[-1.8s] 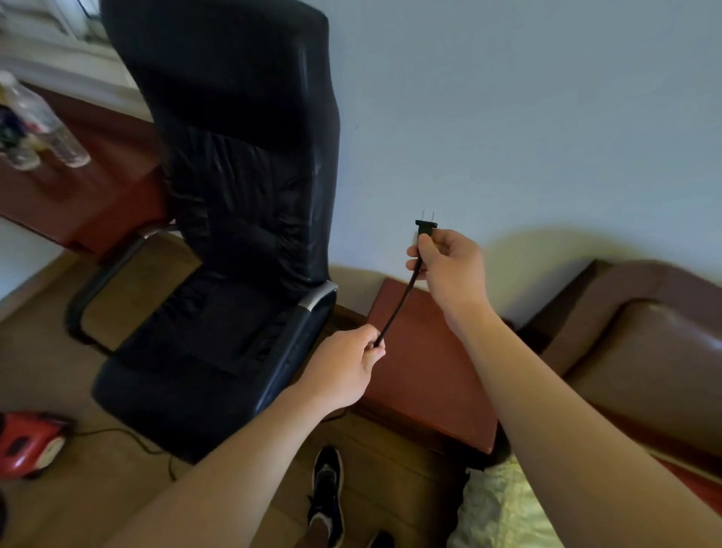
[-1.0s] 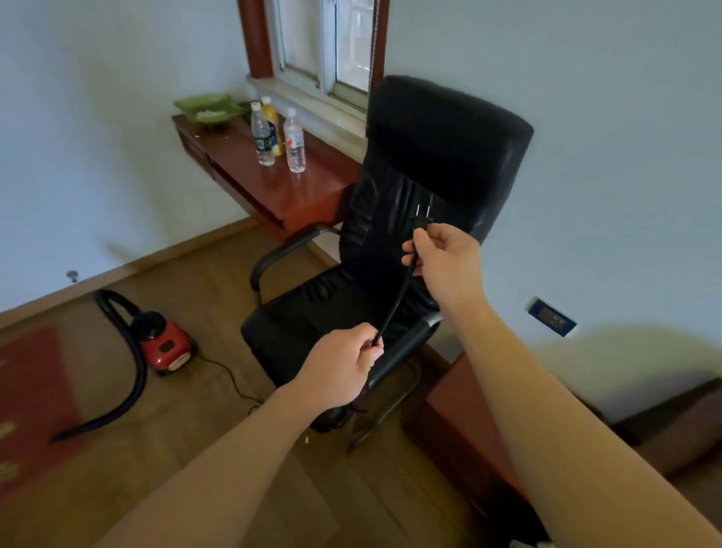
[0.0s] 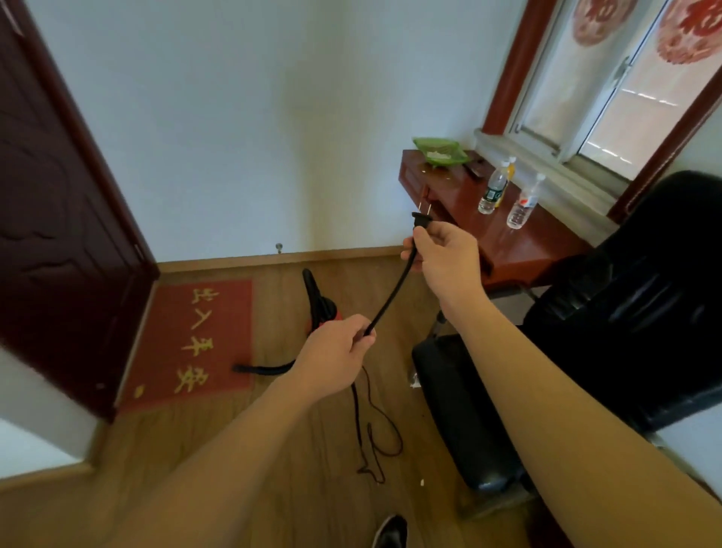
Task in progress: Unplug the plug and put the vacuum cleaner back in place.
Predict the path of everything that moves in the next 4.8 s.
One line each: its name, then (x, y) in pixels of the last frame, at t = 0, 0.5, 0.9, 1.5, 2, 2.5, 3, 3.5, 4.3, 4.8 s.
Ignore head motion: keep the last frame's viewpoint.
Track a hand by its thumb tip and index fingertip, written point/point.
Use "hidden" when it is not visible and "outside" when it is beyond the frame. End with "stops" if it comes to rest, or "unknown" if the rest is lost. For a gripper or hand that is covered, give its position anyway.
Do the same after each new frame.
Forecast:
black power cord with plug: (421, 220) (387, 175) (385, 153) (355, 139) (344, 132) (336, 142) (331, 183) (325, 240) (321, 284) (319, 292)
left hand: (373, 334)/(376, 338) (356, 265)/(359, 269) (364, 233)/(367, 235) (342, 204)/(344, 207) (333, 187)/(334, 190) (336, 192)/(338, 195) (339, 224)/(342, 227) (337, 274)/(338, 275) (334, 314)/(336, 315) (332, 321)/(333, 316)
right hand: (418, 229)/(409, 227) (387, 181)/(382, 179) (385, 159)/(381, 160) (354, 141)/(352, 141) (343, 132)/(342, 133) (336, 143)/(334, 144) (331, 185)/(329, 185) (327, 241)/(323, 242) (322, 286)/(320, 287) (320, 294)/(318, 294)

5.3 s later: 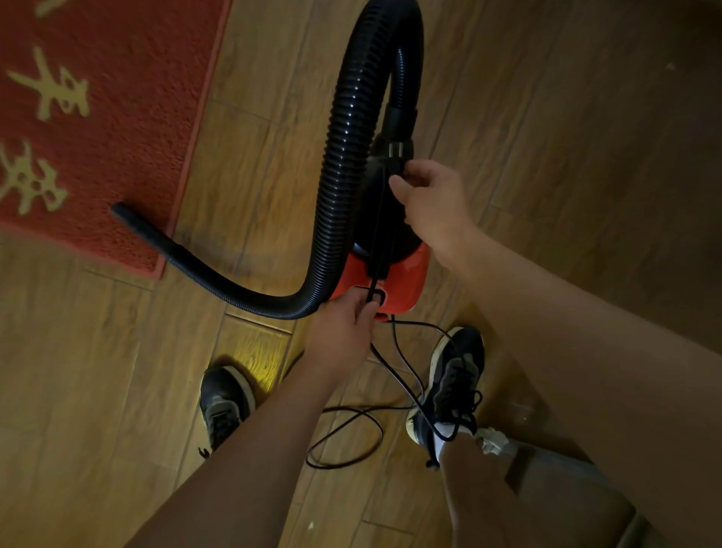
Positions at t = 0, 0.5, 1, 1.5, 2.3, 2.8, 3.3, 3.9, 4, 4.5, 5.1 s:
red and black vacuum cleaner with hose: (381, 240) (381, 240) (381, 240) (381, 240) (383, 251) (381, 251) (378, 255) (374, 259) (373, 256) (336, 219) outside
black power cord with plug: (396, 165) (394, 164) (396, 157) (397, 157) (398, 157) (401, 158) (398, 163) (388, 157) (381, 143) outside hidden
left hand: (373, 299)/(379, 302) (373, 297)/(379, 307) (376, 291)/(382, 300) (380, 296)/(372, 266) (342, 241)/(321, 195) (353, 270)/(306, 208) (343, 279)/(324, 243) (298, 294)/(281, 242) (281, 286)/(262, 232) outside unknown
right hand: (396, 175)/(387, 170) (389, 195)/(388, 166) (386, 198)/(392, 161) (389, 196)/(400, 165) (386, 198)/(382, 218) (388, 199)/(375, 210) (387, 206)/(370, 222) (380, 209)/(359, 234) (372, 201)/(351, 233) (260, 66)/(232, 171) unknown

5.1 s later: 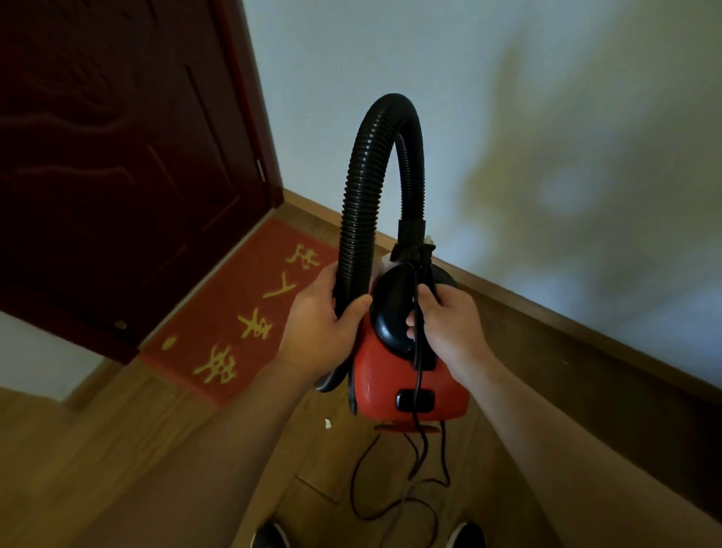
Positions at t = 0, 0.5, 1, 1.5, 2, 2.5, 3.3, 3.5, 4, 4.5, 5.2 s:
red and black vacuum cleaner with hose: (404, 345) (390, 259) hidden hidden hidden hidden hidden hidden hidden hidden hidden
black power cord with plug: (426, 252) (419, 39) hidden hidden hidden hidden hidden hidden hidden hidden hidden
left hand: (364, 294)/(359, 266) (281, 79)/(269, 40) unknown
right hand: (424, 283)/(408, 305) (423, 115)/(399, 172) unknown

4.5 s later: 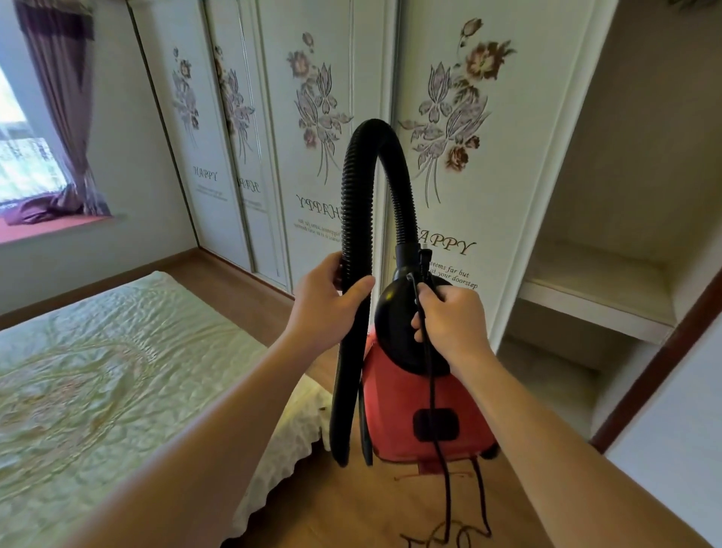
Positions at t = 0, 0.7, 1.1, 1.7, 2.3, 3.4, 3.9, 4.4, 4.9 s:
red and black vacuum cleaner with hose: (422, 375) (371, 271) (387, 242) (390, 217) (342, 204) (284, 182) (248, 175) (232, 169) (221, 162)
black power cord with plug: (425, 258) (379, 203) (388, 189) (381, 174) (331, 170) (267, 157) (236, 152) (221, 148) (209, 142)
left hand: (369, 276)/(364, 260) (345, 212)/(343, 200) (362, 196)/(360, 188) (362, 180)/(358, 176) (315, 176)/(311, 171) (258, 164)/(255, 161) (225, 159)/(224, 156) (209, 155)/(208, 153) (199, 149)/(198, 147)
right hand: (424, 284)/(414, 309) (379, 219)/(372, 235) (389, 203)/(384, 215) (383, 186)/(381, 197) (334, 180)/(333, 187) (270, 164)/(271, 170) (239, 159)/(240, 166) (223, 154)/(224, 159) (211, 147)/(212, 153)

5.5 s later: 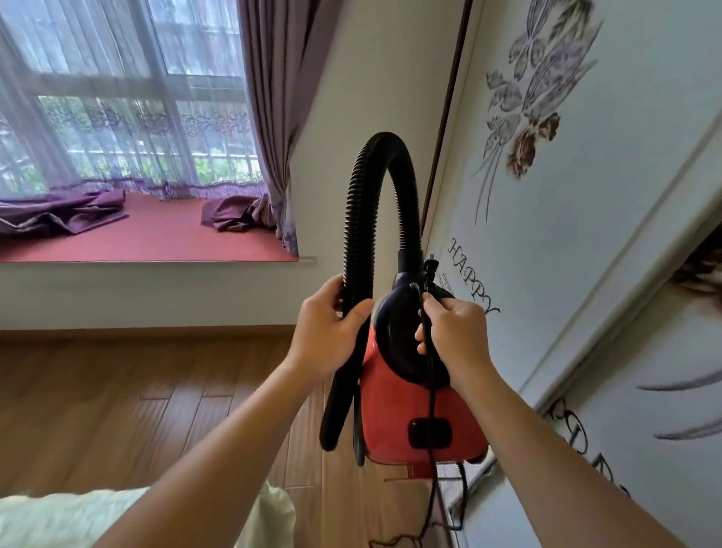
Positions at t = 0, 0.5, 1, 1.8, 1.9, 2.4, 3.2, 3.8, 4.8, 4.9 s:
red and black vacuum cleaner with hose: (417, 384) (389, 295) (392, 251) (373, 262) (374, 266) (380, 305) (384, 338) (382, 352) stops
black power cord with plug: (431, 268) (400, 220) (395, 201) (378, 234) (379, 239) (383, 282) (386, 318) (383, 333) stops
left hand: (367, 301)/(366, 285) (356, 239)/(356, 231) (365, 215)/(364, 211) (355, 244)/(356, 242) (357, 249)/(358, 247) (364, 291)/(365, 290) (371, 324)/(371, 324) (369, 343)/(368, 342) stops
right hand: (425, 294)/(416, 318) (396, 239)/(389, 253) (393, 215)/(389, 227) (378, 244)/(375, 251) (379, 249)/(376, 256) (383, 291)/(380, 297) (386, 325)/(383, 332) (383, 340)/(381, 347) stops

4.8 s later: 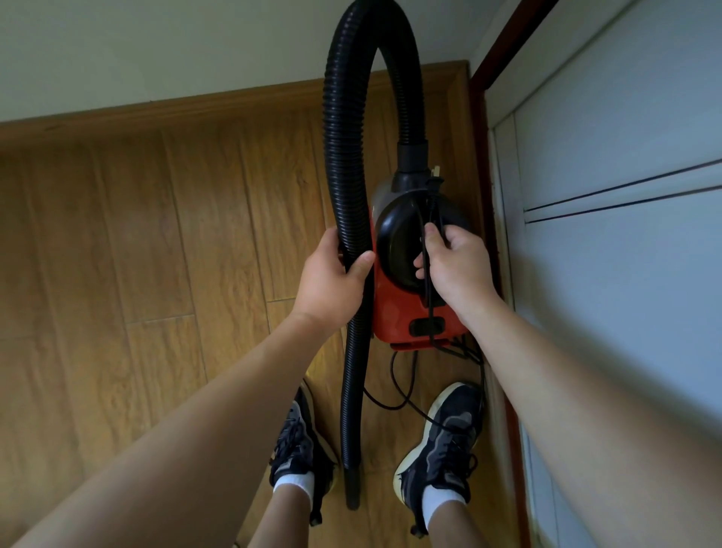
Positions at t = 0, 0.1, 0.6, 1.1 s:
left hand: (366, 251)/(361, 231) (366, 252)/(360, 233) (363, 258)/(351, 234) (355, 266)/(345, 240)
right hand: (431, 222)/(415, 236) (432, 223)/(416, 236) (431, 225)/(419, 235) (428, 236)/(437, 205)

